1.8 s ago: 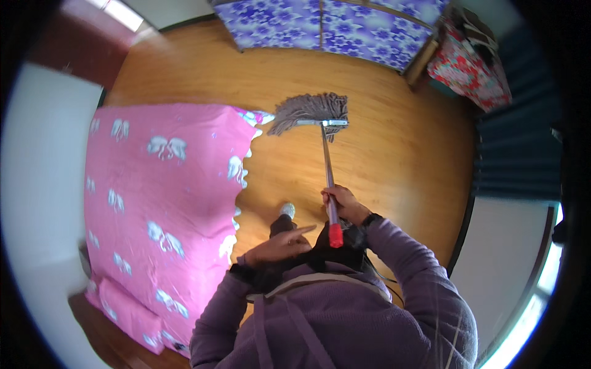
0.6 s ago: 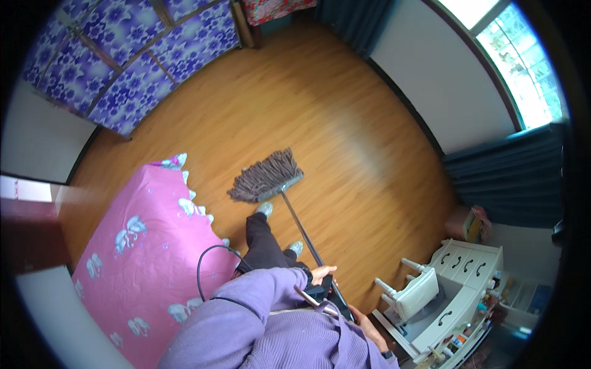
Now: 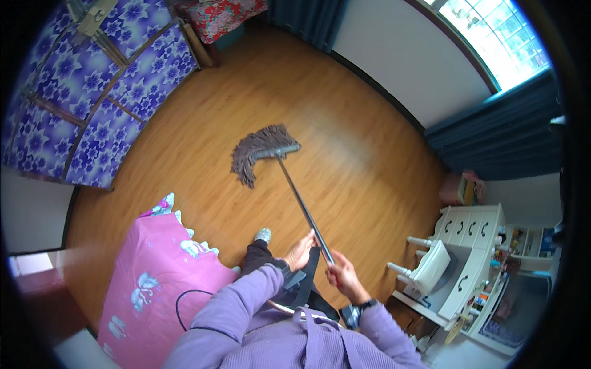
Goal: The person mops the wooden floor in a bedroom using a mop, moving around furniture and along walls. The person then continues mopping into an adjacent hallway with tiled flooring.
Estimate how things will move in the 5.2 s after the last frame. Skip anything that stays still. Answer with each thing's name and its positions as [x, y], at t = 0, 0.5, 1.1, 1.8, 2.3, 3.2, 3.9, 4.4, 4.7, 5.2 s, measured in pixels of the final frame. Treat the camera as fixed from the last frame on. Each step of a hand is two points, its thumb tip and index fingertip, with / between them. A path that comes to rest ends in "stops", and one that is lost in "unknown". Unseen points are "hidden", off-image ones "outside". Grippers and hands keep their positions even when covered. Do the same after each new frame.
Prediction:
gray string mop with red-tipped metal handle: [278, 155] [299, 147] [358, 223] [388, 160] [377, 238] [416, 191] [304, 125] [268, 145] [311, 171] [391, 192]
left hand: [311, 230]/[318, 235] [296, 210]/[308, 222] [341, 283]/[323, 302] [285, 246]/[288, 250] [340, 266]/[337, 270] [392, 257]/[392, 265] [356, 195]/[359, 200] [334, 189]/[335, 191] [366, 210]/[368, 212] [425, 259]/[426, 262]
right hand: [330, 263]/[331, 253] [296, 222]/[299, 220] [328, 336]/[328, 327] [377, 216]/[377, 219] [330, 350]/[330, 351] [386, 268]/[391, 261] [371, 220]/[365, 202] [369, 210]/[358, 198] [405, 235]/[399, 222] [444, 288]/[442, 278]

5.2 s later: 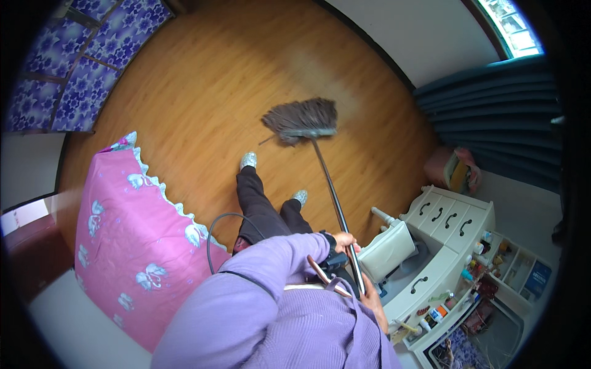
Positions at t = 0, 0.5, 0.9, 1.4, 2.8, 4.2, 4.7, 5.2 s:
gray string mop with red-tipped metal handle: [313, 137] [308, 131] [224, 89] [143, 119] [317, 112] [175, 60] [205, 81] [316, 136]
left hand: [356, 239]/[357, 242] [346, 217]/[347, 218] [294, 148]/[294, 154] [213, 133]/[215, 136] [346, 214]/[345, 216] [205, 105]/[214, 107] [268, 150]/[274, 157] [325, 248]/[320, 259]
right hand: [355, 289]/[361, 273] [328, 276]/[337, 259] [270, 203]/[272, 189] [212, 170]/[212, 158] [331, 261]/[338, 249] [205, 127]/[209, 112] [277, 183]/[281, 163] [317, 306]/[328, 293]

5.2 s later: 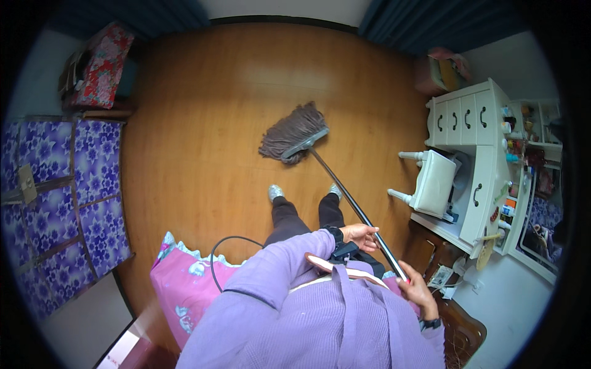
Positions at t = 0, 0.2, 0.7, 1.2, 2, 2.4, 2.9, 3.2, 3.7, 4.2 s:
gray string mop with red-tipped metal handle: [309, 147] [356, 142] [397, 108] [396, 118] [351, 209] [364, 215] [424, 153] [426, 152] [362, 196] [339, 160]
left hand: [379, 228]/[380, 239] [394, 228]/[393, 237] [380, 180]/[384, 186] [330, 209]/[331, 208] [291, 311]/[291, 302] [305, 306]/[304, 296] [376, 230]/[374, 226] [380, 237]/[378, 232] [314, 305]/[309, 292] [339, 276]/[326, 260]
right hand: [398, 282]/[401, 265] [400, 282]/[403, 266] [379, 201]/[384, 187] [332, 188]/[333, 177] [287, 272]/[291, 269] [291, 267]/[300, 270] [362, 187]/[364, 184] [370, 194]/[369, 199] [302, 253]/[302, 258] [307, 223]/[310, 223]

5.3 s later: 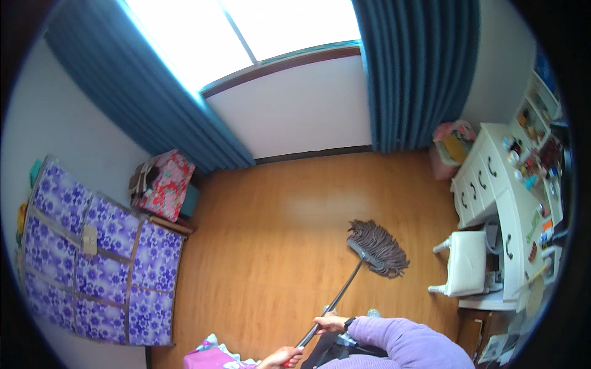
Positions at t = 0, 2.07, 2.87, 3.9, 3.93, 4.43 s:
gray string mop with red-tipped metal handle: [364, 257] [298, 269] [306, 270] [410, 190] [412, 191] [370, 246]
left hand: [303, 348]/[298, 355] [276, 281]/[283, 286] [282, 286]/[282, 291] [397, 251]/[402, 256] [397, 255]/[401, 262] [371, 318]/[377, 330]
right hand: [314, 320]/[318, 323] [543, 227]/[551, 184] [268, 343]/[251, 348] [390, 236]/[391, 240] [390, 241]/[391, 246] [373, 319]/[372, 321]

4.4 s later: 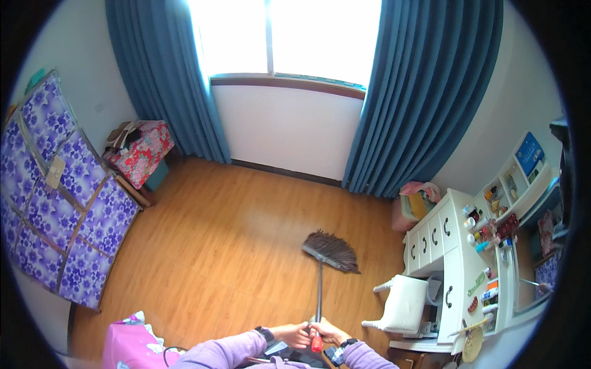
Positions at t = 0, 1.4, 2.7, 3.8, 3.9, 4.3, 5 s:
gray string mop with red-tipped metal handle: [320, 259] [329, 231] [300, 255] [261, 200] [262, 203] [296, 226] [357, 235]
left hand: [309, 324]/[313, 337] [355, 289]/[356, 291] [361, 307]/[362, 312] [295, 239]/[301, 240] [302, 246]/[306, 247] [350, 290]/[352, 292] [355, 284]/[355, 289]
right hand: [310, 326]/[309, 328] [355, 302]/[352, 297] [376, 313]/[377, 313] [295, 243]/[296, 245] [302, 248]/[302, 250] [358, 295]/[363, 302] [360, 294]/[358, 301]

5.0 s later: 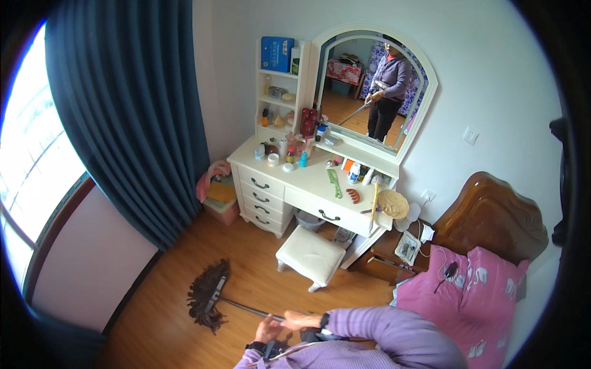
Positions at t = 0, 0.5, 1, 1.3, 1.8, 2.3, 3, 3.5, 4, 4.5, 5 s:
gray string mop with red-tipped metal handle: [218, 297] [159, 322] [159, 344] [162, 317] [152, 294] [108, 324] [100, 322] [93, 322] [87, 352] [82, 360] [98, 343]
left hand: [269, 314]/[274, 316] [216, 334]/[221, 336] [218, 321]/[222, 319] [235, 275]/[238, 274] [220, 259]/[222, 260] [144, 295]/[146, 294] [133, 281]/[135, 278] [118, 288]/[119, 285] [98, 322]/[97, 320] [92, 328]/[93, 324] [93, 285]/[99, 279]
right hand: [283, 324]/[290, 325] [229, 344]/[227, 345] [224, 318]/[228, 315] [240, 269]/[240, 266] [219, 257]/[224, 256] [143, 294]/[149, 292] [121, 273]/[126, 271] [106, 279]/[111, 278] [94, 319]/[97, 317] [92, 327]/[93, 329] [91, 269]/[91, 280]

